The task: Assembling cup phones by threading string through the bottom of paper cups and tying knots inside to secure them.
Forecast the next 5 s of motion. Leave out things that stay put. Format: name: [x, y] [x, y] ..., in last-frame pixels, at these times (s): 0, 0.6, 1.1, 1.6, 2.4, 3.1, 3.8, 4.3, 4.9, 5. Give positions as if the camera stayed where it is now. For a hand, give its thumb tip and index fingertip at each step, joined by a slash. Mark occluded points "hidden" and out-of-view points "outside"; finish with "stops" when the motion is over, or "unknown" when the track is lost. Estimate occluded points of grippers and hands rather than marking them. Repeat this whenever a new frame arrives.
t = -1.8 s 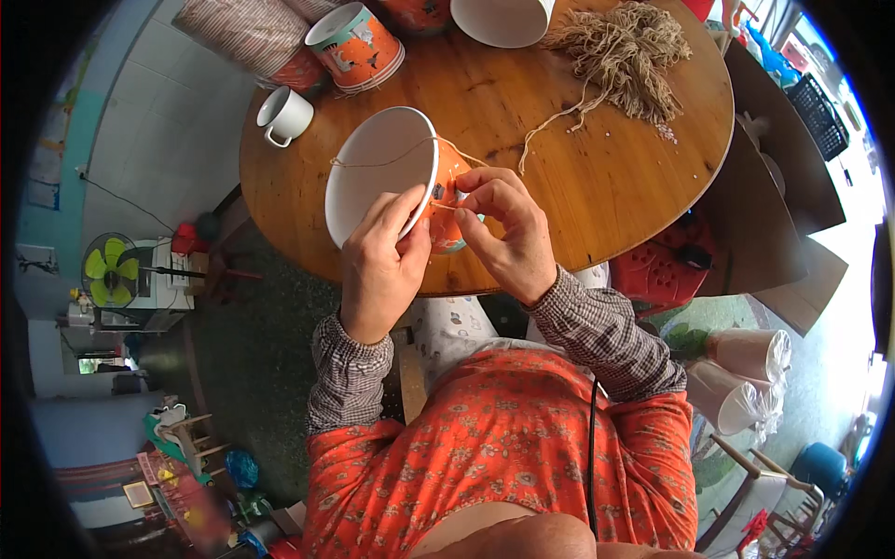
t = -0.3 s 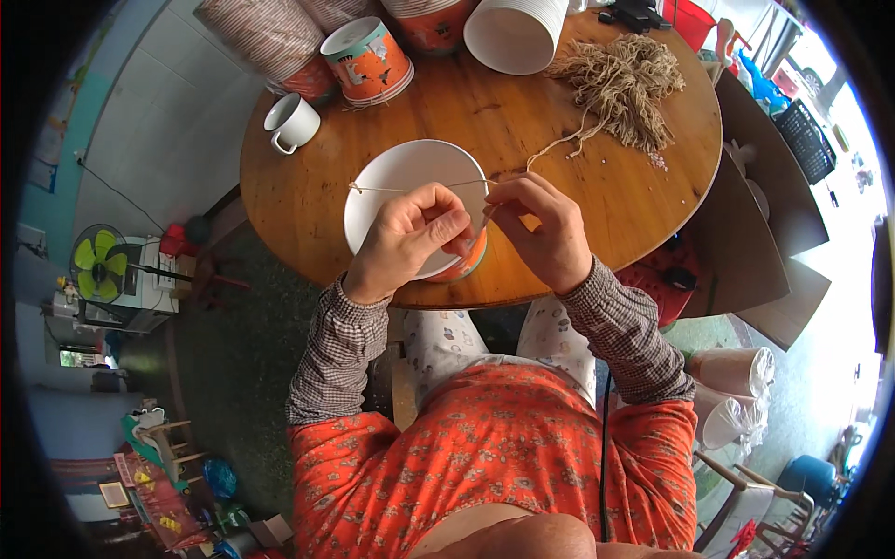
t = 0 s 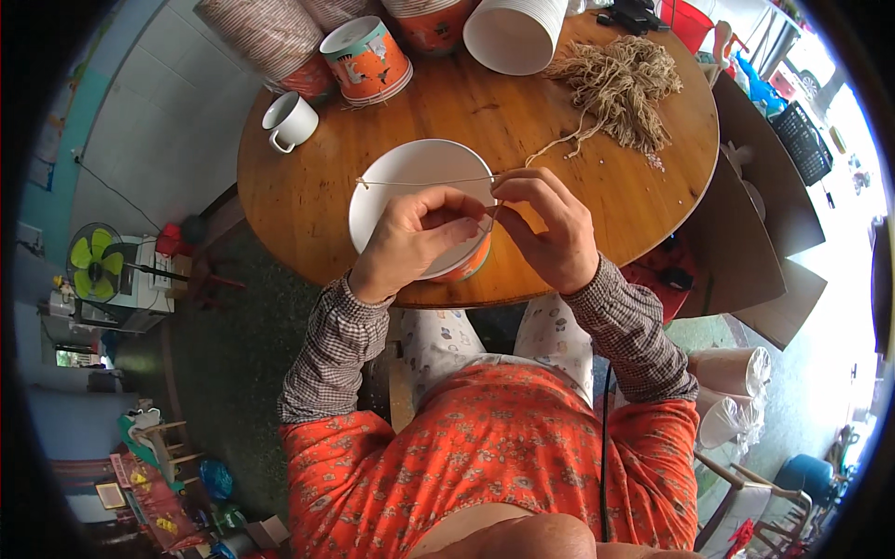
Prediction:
piece of tan twine: [454, 182] [485, 219] [501, 214] [487, 215] [470, 217] [443, 223] [437, 223] [435, 224] [447, 222] [447, 230]
left hand: [475, 219]/[479, 212] [489, 218]/[489, 220] [481, 224]/[482, 216] [490, 230]/[488, 204] [469, 228]/[463, 202] [459, 234]/[459, 223] [446, 222]/[465, 221] [461, 231]/[468, 224] [437, 259]/[434, 255] [432, 257]/[428, 253]
right hand: [500, 210]/[503, 189] [514, 232]/[516, 210] [528, 212]/[535, 200] [494, 229]/[498, 214] [486, 237]/[487, 220] [482, 246]/[488, 235] [479, 239]/[478, 221] [482, 230]/[477, 217] [490, 224]/[488, 219] [483, 232]/[483, 227]

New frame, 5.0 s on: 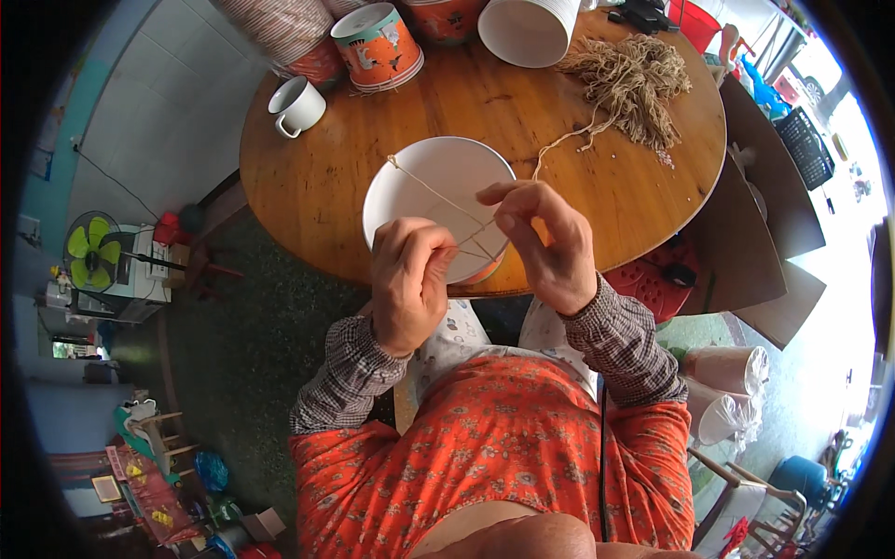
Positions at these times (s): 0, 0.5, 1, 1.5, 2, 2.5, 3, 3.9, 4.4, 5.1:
orange paper bucket with white inside: [439, 208] [437, 181] [429, 183] [475, 198] [473, 197] [491, 169] [477, 149] [367, 26] [378, 47] [379, 34]
piece of tan twine: [467, 217] [447, 185] [440, 185] [458, 211] [475, 172] [549, 171] [546, 150] [377, 60] hidden hidden
left hand: [450, 244]/[447, 239] [443, 207]/[438, 193] [452, 213]/[449, 203] [445, 224]/[445, 211] [433, 220]/[426, 219] [457, 225]/[458, 217] [460, 210]/[462, 197] [335, 59]/[336, 67] [346, 16]/[315, 24] [523, 69]/[519, 61]
right hand: [504, 220]/[504, 215] [471, 207]/[472, 198] [451, 184]/[453, 182] [464, 214]/[460, 206] [508, 157]/[512, 152] [581, 164]/[586, 155] [537, 257]/[519, 234] [508, 121]/[501, 108] [495, 136]/[489, 118] [584, 88]/[585, 84]

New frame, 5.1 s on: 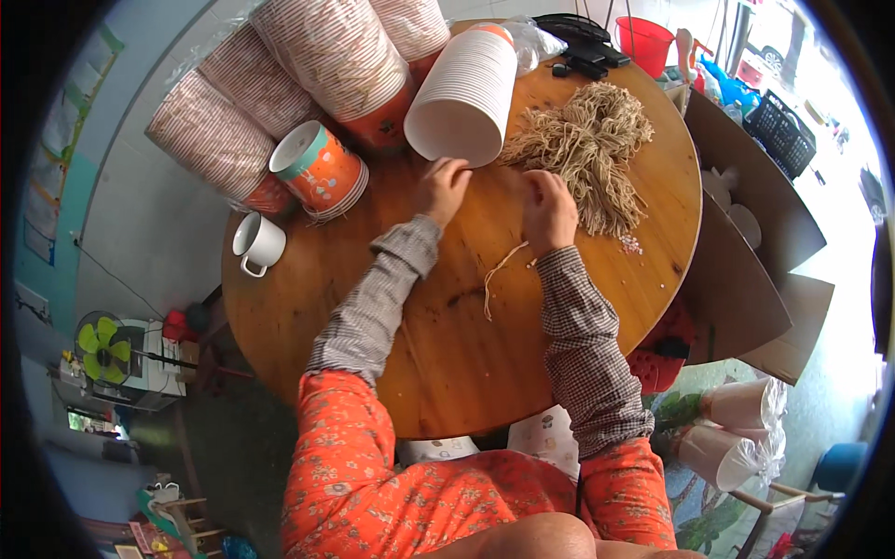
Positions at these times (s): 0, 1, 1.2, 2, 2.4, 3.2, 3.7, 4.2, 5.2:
orange paper bucket with white inside: hidden hidden hidden [448, 136] [441, 134] [358, 247] stops
piece of tan twine: hidden hidden hidden hidden hidden [574, 183] [463, 227] [457, 265] [442, 266]
unwrapped stack of nested paper buckets: [464, 95] [464, 96] [457, 95] [467, 95] [469, 86] [456, 119] stops
left hand: [466, 171]/[460, 162] [493, 151]/[483, 145] [473, 156]/[463, 145] [416, 108]/[415, 100] [402, 102]/[407, 96] [304, 274]/[292, 253] [397, 274]/[433, 272] [438, 289]/[452, 300] [409, 272]/[426, 282]
right hand: [528, 184]/[528, 179] [525, 187]/[529, 182] [527, 187]/[527, 181] [524, 187]/[525, 182] [531, 185]/[533, 177] [560, 170]/[561, 171] [423, 248]/[426, 249] [452, 245]/[460, 250] [436, 273]/[439, 272]

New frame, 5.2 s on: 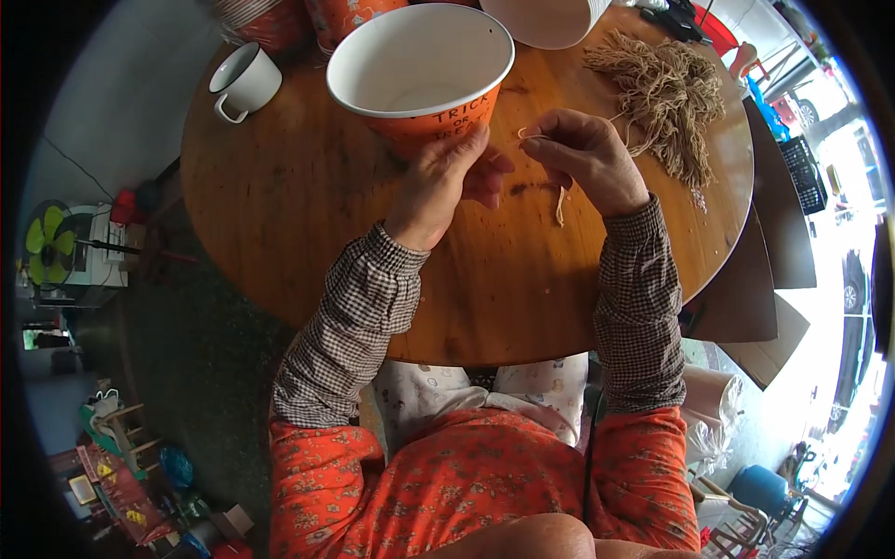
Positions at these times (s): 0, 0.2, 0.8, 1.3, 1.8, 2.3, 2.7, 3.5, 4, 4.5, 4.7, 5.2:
orange paper bucket with white inside: [421, 77] [421, 77] [421, 77] [421, 77] [421, 77] [422, 74] [385, 80] [455, 55] [452, 57] [454, 67] [436, 72] [374, 125]
piece of tan twine: [536, 140] [532, 146] [523, 159] [517, 158] [523, 162] [544, 138] [546, 139] [518, 105] [512, 107] [517, 121] [501, 125] [492, 132]
left hand: [489, 133]/[502, 154] [499, 141]/[509, 160] [476, 119]/[496, 168] [498, 149]/[488, 150] [502, 149]/[494, 147] [477, 118]/[455, 72] [383, 90]/[358, 55] [468, 110]/[458, 100] [475, 120]/[476, 107] [476, 115]/[486, 92] [473, 127]/[478, 120] [467, 122]/[461, 116]
right hand: [528, 145]/[524, 147] [529, 147]/[525, 145] [519, 147]/[514, 152] [513, 149]/[509, 145] [512, 146]/[512, 151] [559, 103]/[553, 110] [552, 95]/[547, 99] [520, 111]/[518, 107] [515, 112]/[516, 107] [506, 124]/[509, 117] [497, 137]/[500, 127] [488, 146]/[487, 122]

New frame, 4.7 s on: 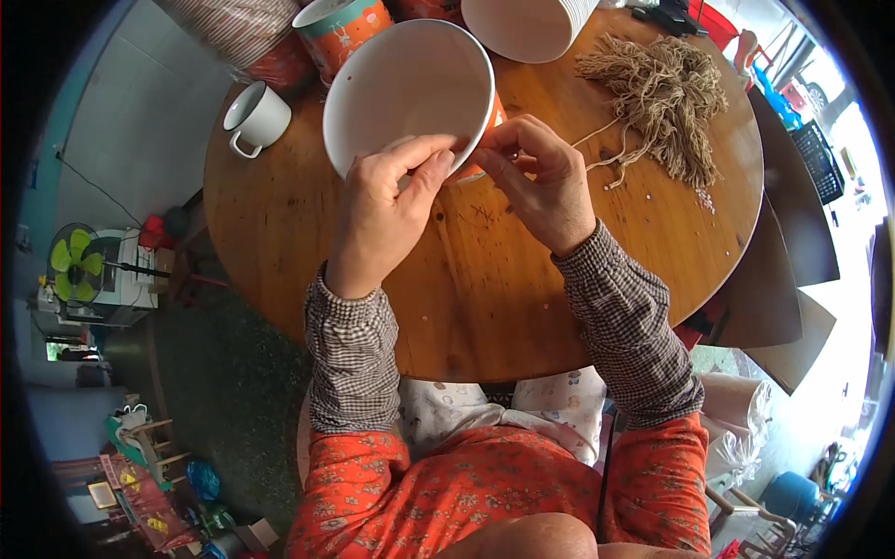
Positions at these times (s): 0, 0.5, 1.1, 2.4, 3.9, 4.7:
orange paper bucket with white inside: [411, 103] [364, 158] [353, 142] [373, 130] [395, 147] [396, 150]
piece of tan twine: [482, 147] [475, 154] [464, 167] [488, 147] [505, 132] [495, 149]
left hand: [450, 152]/[457, 144] [448, 148]/[443, 142] [451, 139]/[456, 128] [448, 136]/[456, 139] [469, 144]/[472, 146] [491, 160]/[499, 150]
right hand: [479, 159]/[482, 148] [473, 168]/[471, 145] [467, 182]/[463, 173] [498, 150]/[500, 132] [523, 132]/[532, 122] [504, 155]/[505, 137]

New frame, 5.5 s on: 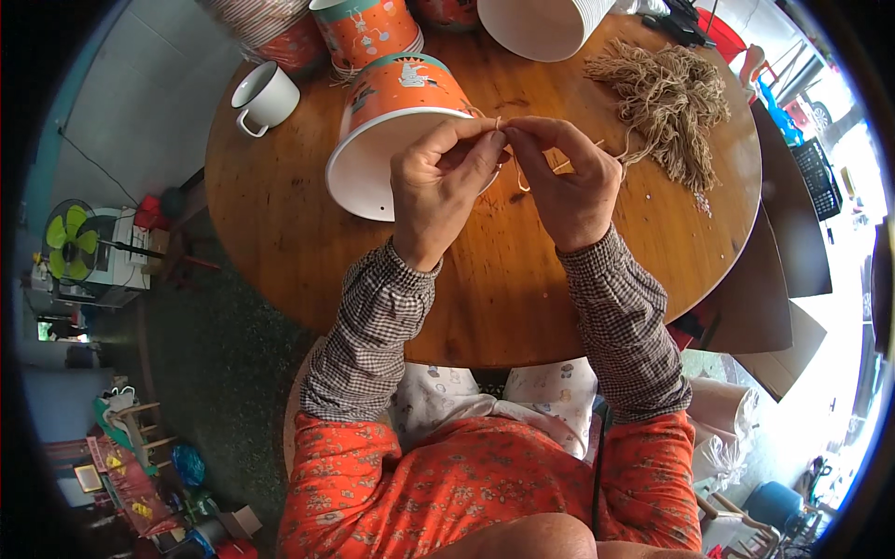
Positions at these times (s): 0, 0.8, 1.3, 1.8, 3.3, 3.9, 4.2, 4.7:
orange paper bucket with white inside: [410, 134] [411, 136] [414, 139] [416, 141] [435, 145] [427, 143] [426, 137] [475, 231]
piece of tan twine: [509, 140] [503, 138] [505, 134] [506, 130] [511, 125] [522, 132] [484, 118] [484, 100]
left hand: [497, 136]/[501, 125] [492, 134]/[489, 121] [491, 138]/[487, 124] [492, 139]/[490, 126] [484, 132]/[483, 130] [474, 148]/[497, 120] [410, 126]/[434, 91] [447, 104]/[459, 78]
right hand: [514, 139]/[518, 126] [513, 146]/[520, 133] [510, 146]/[520, 132] [515, 140]/[521, 129] [540, 118]/[537, 121] [552, 127]/[550, 120] [533, 104]/[531, 97] [459, 58]/[458, 55]

